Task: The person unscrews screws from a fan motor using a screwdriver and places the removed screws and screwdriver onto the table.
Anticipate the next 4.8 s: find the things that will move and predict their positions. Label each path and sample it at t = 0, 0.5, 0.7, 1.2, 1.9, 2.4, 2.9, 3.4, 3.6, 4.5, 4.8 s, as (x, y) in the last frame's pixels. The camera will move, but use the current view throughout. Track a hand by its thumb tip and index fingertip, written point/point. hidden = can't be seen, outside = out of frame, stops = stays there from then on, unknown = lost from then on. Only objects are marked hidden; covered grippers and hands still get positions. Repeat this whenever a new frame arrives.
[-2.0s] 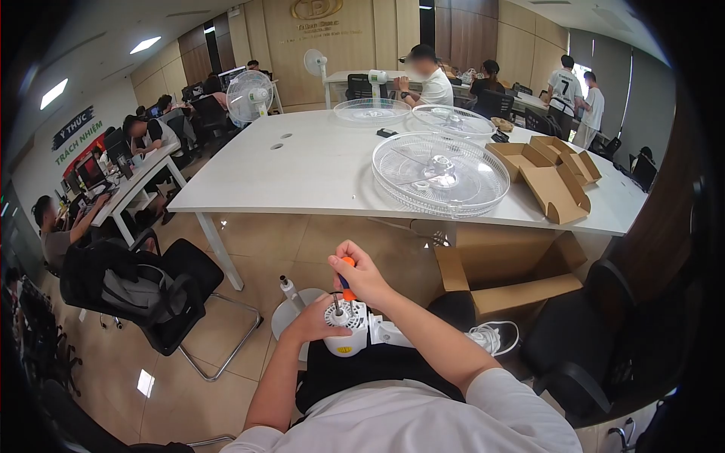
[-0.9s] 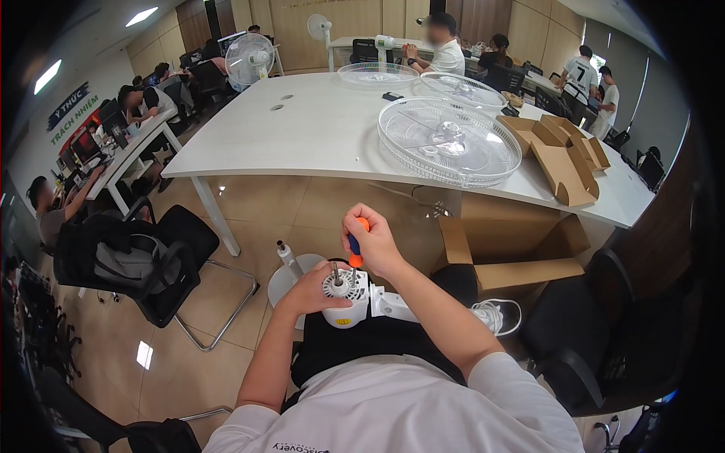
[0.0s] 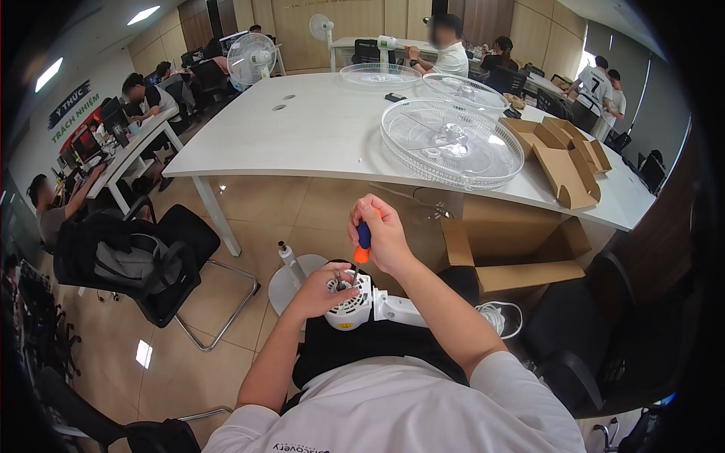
orange and blue screwdriver: (362, 248) (371, 236) (366, 284) (362, 286) (372, 159) (378, 170) (384, 185) (354, 278) (340, 286) (336, 266) (334, 262)
white fan motor with neck: (350, 302) (350, 302) (349, 304) (348, 305) (348, 298) (346, 298) (345, 298) (346, 301) (342, 307) stops
small metal screw: (353, 287) hidden hidden hidden hidden hidden (365, 162) stops
left hand: (356, 293)/(352, 285) (353, 289)/(351, 286) (350, 286)/(352, 282) (348, 289)/(349, 287) (352, 319)/(347, 264) (349, 325)/(345, 268) (349, 325)/(344, 268) (349, 326)/(348, 271) (349, 323)/(347, 272) stops
right hand: (361, 200)/(359, 218) (356, 235)/(358, 232) (359, 294)/(353, 284) (353, 294)/(356, 286) (368, 162)/(368, 161) (370, 161)/(373, 164) (355, 157)/(361, 160) (345, 252)/(350, 263) (329, 261)/(332, 271) (314, 254)/(323, 258) (315, 247)/(328, 251)

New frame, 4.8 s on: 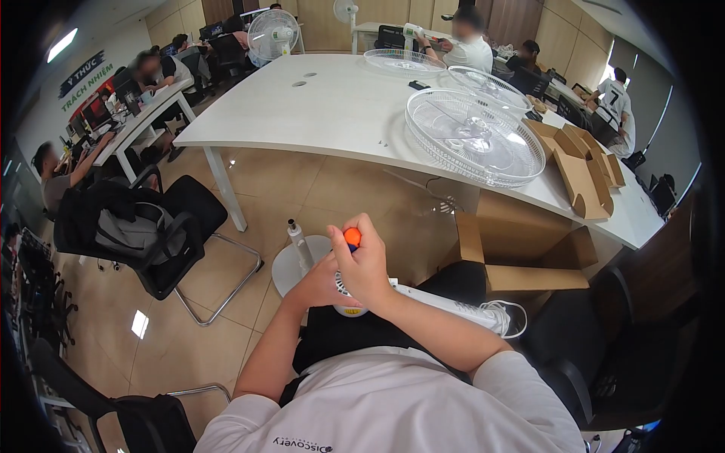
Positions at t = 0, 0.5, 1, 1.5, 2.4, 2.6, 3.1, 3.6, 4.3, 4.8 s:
orange and blue screwdriver: (352, 245) (345, 263) (352, 261) (349, 267) (352, 274) (351, 270) (350, 268) stops
right hand: (333, 228)/(346, 233) (322, 241)/(330, 242) (344, 236)/(338, 235) (328, 241)/(336, 230) (323, 258)/(333, 241) (327, 251)/(339, 242) (327, 246)/(340, 245) (334, 237)/(334, 245) (336, 227)/(329, 238) (342, 225)/(333, 238)

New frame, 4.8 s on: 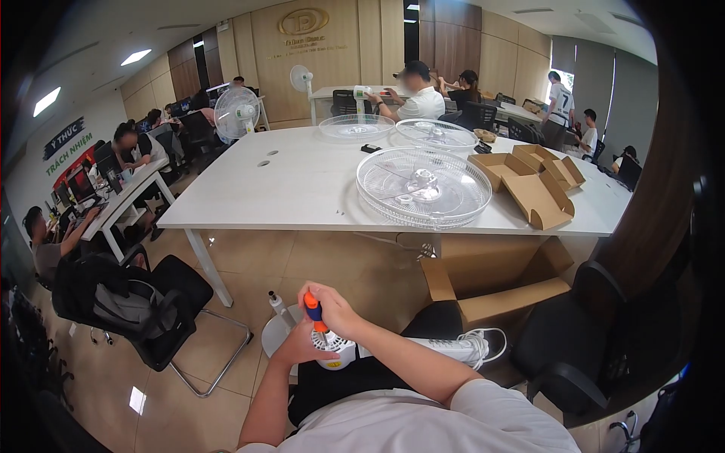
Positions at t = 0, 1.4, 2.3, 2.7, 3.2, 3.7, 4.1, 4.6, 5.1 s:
left hand: (336, 359)/(327, 313) (323, 355)/(321, 347) stops
right hand: (307, 288)/(301, 301) (306, 287)/(300, 295) (306, 275)/(308, 293) (303, 281)/(305, 299) (305, 279)/(305, 296) (301, 295)/(309, 301) (309, 291)/(310, 297) (309, 286)/(305, 302) (315, 275)/(310, 301)

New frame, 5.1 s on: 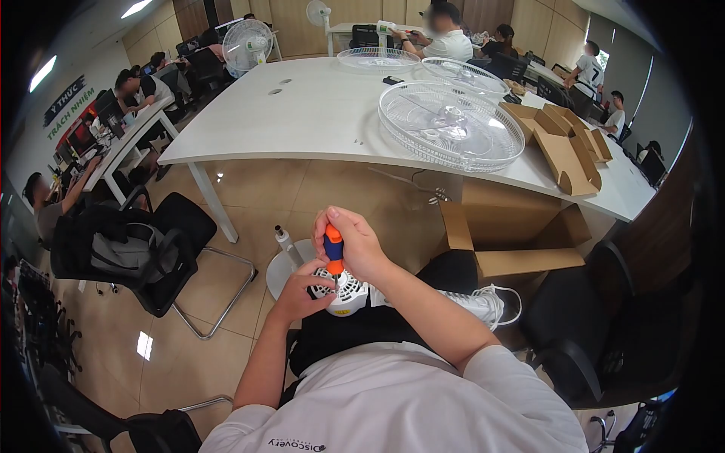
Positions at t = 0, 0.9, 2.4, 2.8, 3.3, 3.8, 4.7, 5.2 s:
orange and blue screwdriver: (334, 259) (330, 268) (334, 261) (332, 266) (335, 260) (342, 258) (362, 285) (361, 281)
right hand: (330, 209)/(321, 238) (311, 237)/(317, 242) (333, 204)/(319, 234) (330, 211)/(318, 241) (327, 225)/(318, 234) (340, 214)/(326, 237) (353, 294)/(360, 282) (358, 299)/(357, 281)

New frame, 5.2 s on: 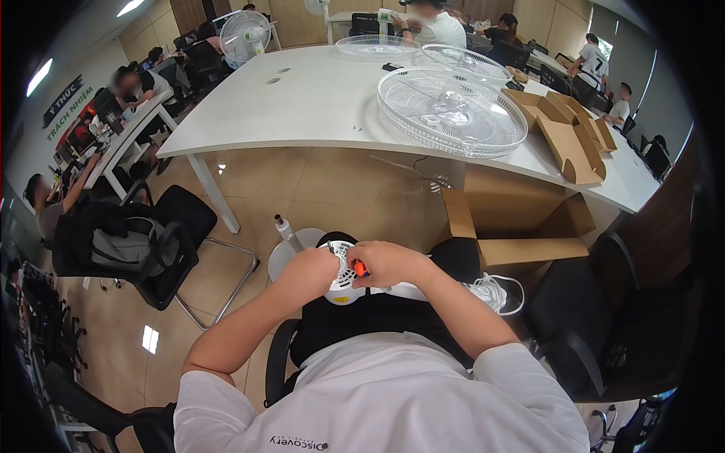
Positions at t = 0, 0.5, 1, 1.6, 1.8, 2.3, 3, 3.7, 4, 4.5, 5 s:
orange and blue screwdriver: (360, 270) (401, 234) (339, 240) (335, 240) (334, 241) (323, 223) (315, 234) (314, 233) (309, 236) (312, 220) (315, 236)
left hand: (331, 275)/(325, 275) (330, 280)/(329, 273) (334, 280)/(332, 270) (335, 284)/(330, 273) (335, 285)/(330, 272) (336, 289)/(318, 246) (335, 290)/(319, 247) (335, 289)/(320, 248) (334, 290)/(318, 249) (336, 286)/(318, 247) (332, 291)/(318, 250)
right hand: (357, 288)/(357, 270) (382, 223)/(390, 227) (321, 216)/(329, 222) (315, 218)/(325, 222) (314, 219)/(324, 224) (305, 196)/(316, 203) (294, 212)/(305, 216) (293, 211)/(304, 216) (287, 217)/(298, 218) (294, 209)/(307, 212) (296, 227)/(302, 224)

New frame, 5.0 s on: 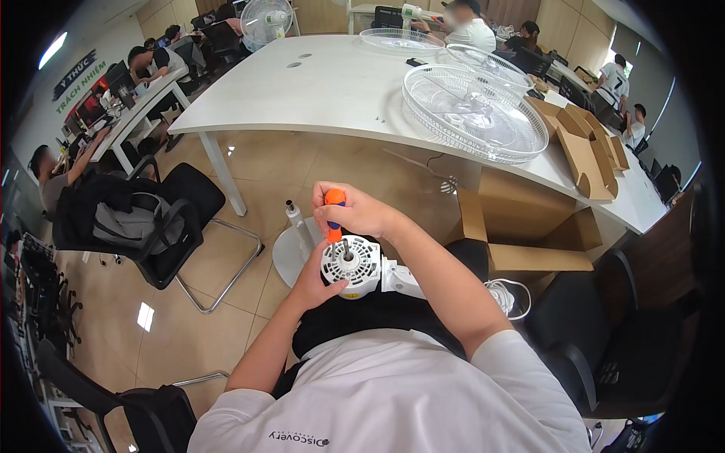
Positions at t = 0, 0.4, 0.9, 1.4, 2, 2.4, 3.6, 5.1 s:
orange and blue screwdriver: (334, 225) (332, 226) (327, 229) (324, 229) (323, 234) (329, 235) (322, 240) (316, 235)
left hand: (343, 283)/(332, 240) (332, 240)/(344, 242) (331, 245)/(340, 244) (335, 247)/(338, 239) (338, 250)/(338, 236) (360, 286)/(351, 234) (336, 261)/(341, 245) (331, 258)/(341, 251)
right hand: (315, 214)/(321, 212) (313, 219)/(321, 214) (308, 212)/(324, 205) (318, 228)/(306, 213) (307, 215)/(308, 208) (309, 219)/(313, 227) (305, 210)/(305, 214) (307, 217)/(295, 204)

